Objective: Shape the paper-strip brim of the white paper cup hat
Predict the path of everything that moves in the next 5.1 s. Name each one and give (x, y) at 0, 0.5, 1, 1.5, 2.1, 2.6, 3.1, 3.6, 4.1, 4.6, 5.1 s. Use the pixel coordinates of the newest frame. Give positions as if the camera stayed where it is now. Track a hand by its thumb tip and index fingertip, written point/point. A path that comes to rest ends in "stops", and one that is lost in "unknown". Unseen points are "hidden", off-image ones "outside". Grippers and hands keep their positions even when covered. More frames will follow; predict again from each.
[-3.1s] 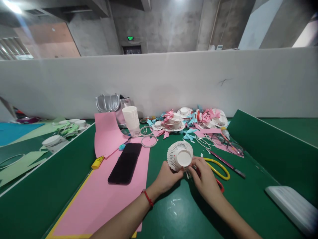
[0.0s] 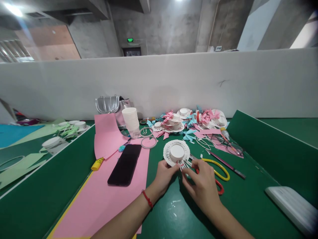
white paper cup hat: (176, 153) (181, 154) (182, 156) (183, 155) (183, 154) (183, 155) (178, 152) (175, 151) (175, 151) (174, 151) (179, 155)
left hand: (183, 165)/(182, 163) (185, 168)/(185, 168) (186, 170)/(186, 169) (189, 171)/(187, 169) (189, 169)/(187, 170) (189, 171)/(187, 167) (186, 166)/(184, 163) (182, 164)/(179, 165) (182, 163)/(179, 165) (180, 162)/(178, 163) (184, 168)/(184, 167)
right hand: (186, 173)/(183, 171) (189, 168)/(188, 170) (187, 168)/(189, 171) (187, 168)/(191, 172) (188, 167)/(192, 170) (187, 168)/(190, 168) (188, 167)/(188, 160) (183, 170)/(180, 170) (182, 172)/(180, 171) (187, 172)/(183, 171) (189, 166)/(187, 168)

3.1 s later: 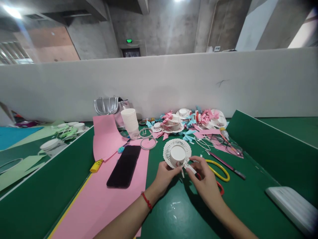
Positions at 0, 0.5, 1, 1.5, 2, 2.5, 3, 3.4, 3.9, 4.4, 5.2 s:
white paper cup hat: (177, 153) (174, 152) (174, 153) (173, 152) (179, 156) (181, 156) (181, 155) (181, 156) (184, 155) (182, 155) (178, 155)
left hand: (185, 168)/(183, 164) (182, 165)/(178, 166) (181, 165)/(178, 167) (180, 163)/(177, 164) (184, 169)/(184, 169) (186, 170)/(185, 169) (187, 171)/(185, 169) (186, 171)/(185, 169) (187, 170)/(186, 170) (188, 171)/(186, 170) (185, 169)/(182, 166)
right hand: (187, 169)/(188, 161) (182, 171)/(179, 171) (182, 173)/(179, 172) (186, 173)/(182, 172) (188, 168)/(187, 169) (187, 166)/(189, 169) stops

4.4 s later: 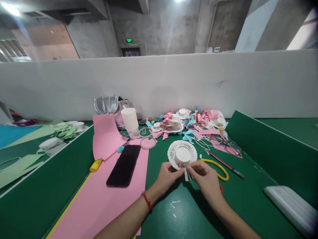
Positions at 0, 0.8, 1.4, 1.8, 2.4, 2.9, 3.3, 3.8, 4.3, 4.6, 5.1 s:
white paper cup hat: (182, 155) (178, 154) (177, 154) (176, 153) (179, 154) (180, 154) (178, 154) (175, 153) (174, 153) (179, 155) (182, 158)
left hand: (188, 170)/(186, 169) (185, 168)/(182, 165) (183, 167)/(181, 165) (182, 166)/(179, 166) (185, 168)/(182, 166) (184, 168)/(182, 168) (183, 167)/(182, 167) (181, 164)/(180, 163) (181, 163)/(180, 163) (185, 166)/(184, 167) (186, 171)/(186, 171)
right hand: (186, 166)/(190, 169) (186, 167)/(191, 168) (225, 145)/(223, 142) unknown

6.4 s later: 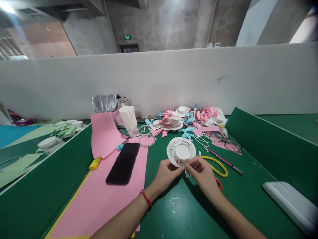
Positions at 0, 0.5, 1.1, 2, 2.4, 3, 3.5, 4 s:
white paper cup hat: (181, 152) (181, 153) (177, 150) (173, 151) (173, 152) (180, 156) (183, 153) (180, 152)
left hand: (187, 168)/(185, 165) (186, 167)/(184, 165) (182, 164)/(180, 161) (181, 163)/(178, 162) (181, 163)/(179, 162) (186, 167)/(184, 166) (187, 167)/(186, 166) (183, 166)/(184, 163)
right hand: (184, 164)/(190, 166) (185, 164)/(189, 166) (185, 164)/(188, 164) (181, 172)/(180, 169) (186, 169)/(182, 169) (185, 165)/(187, 169) (185, 165)/(190, 168) (185, 164)/(187, 162)

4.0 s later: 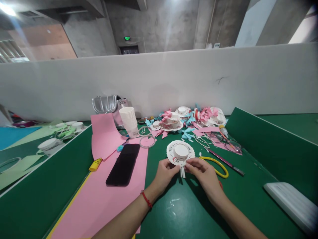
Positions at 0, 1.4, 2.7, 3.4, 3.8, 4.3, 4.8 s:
left hand: (184, 167)/(184, 164) (183, 166)/(182, 165) (181, 166)/(180, 167) (185, 167)/(182, 170) (183, 165)/(180, 170) (181, 162)/(179, 165) (180, 162)/(178, 166)
right hand: (185, 165)/(187, 163) (185, 165)/(190, 161) (185, 164)/(187, 170) (185, 164)/(185, 160) (183, 165)/(187, 159) (186, 170)/(180, 167) (186, 170)/(183, 174)

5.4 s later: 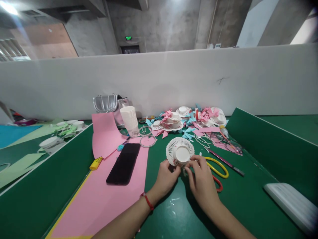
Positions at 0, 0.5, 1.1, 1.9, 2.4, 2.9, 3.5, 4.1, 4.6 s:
left hand: (181, 165)/(182, 165) (184, 167)/(184, 166) (187, 169)/(186, 166) (181, 167)/(181, 166) (181, 168)/(182, 169) (185, 167)/(183, 164) (179, 166)/(178, 167) (181, 163)/(180, 162) (186, 167)/(183, 166)
right hand: (189, 167)/(186, 168) (187, 165)/(188, 167) (186, 165)/(190, 167) (185, 166)/(190, 164) (185, 168)/(189, 167) (183, 168)/(187, 167) (187, 164)/(191, 164) (185, 174)/(180, 171) (185, 165)/(195, 167)

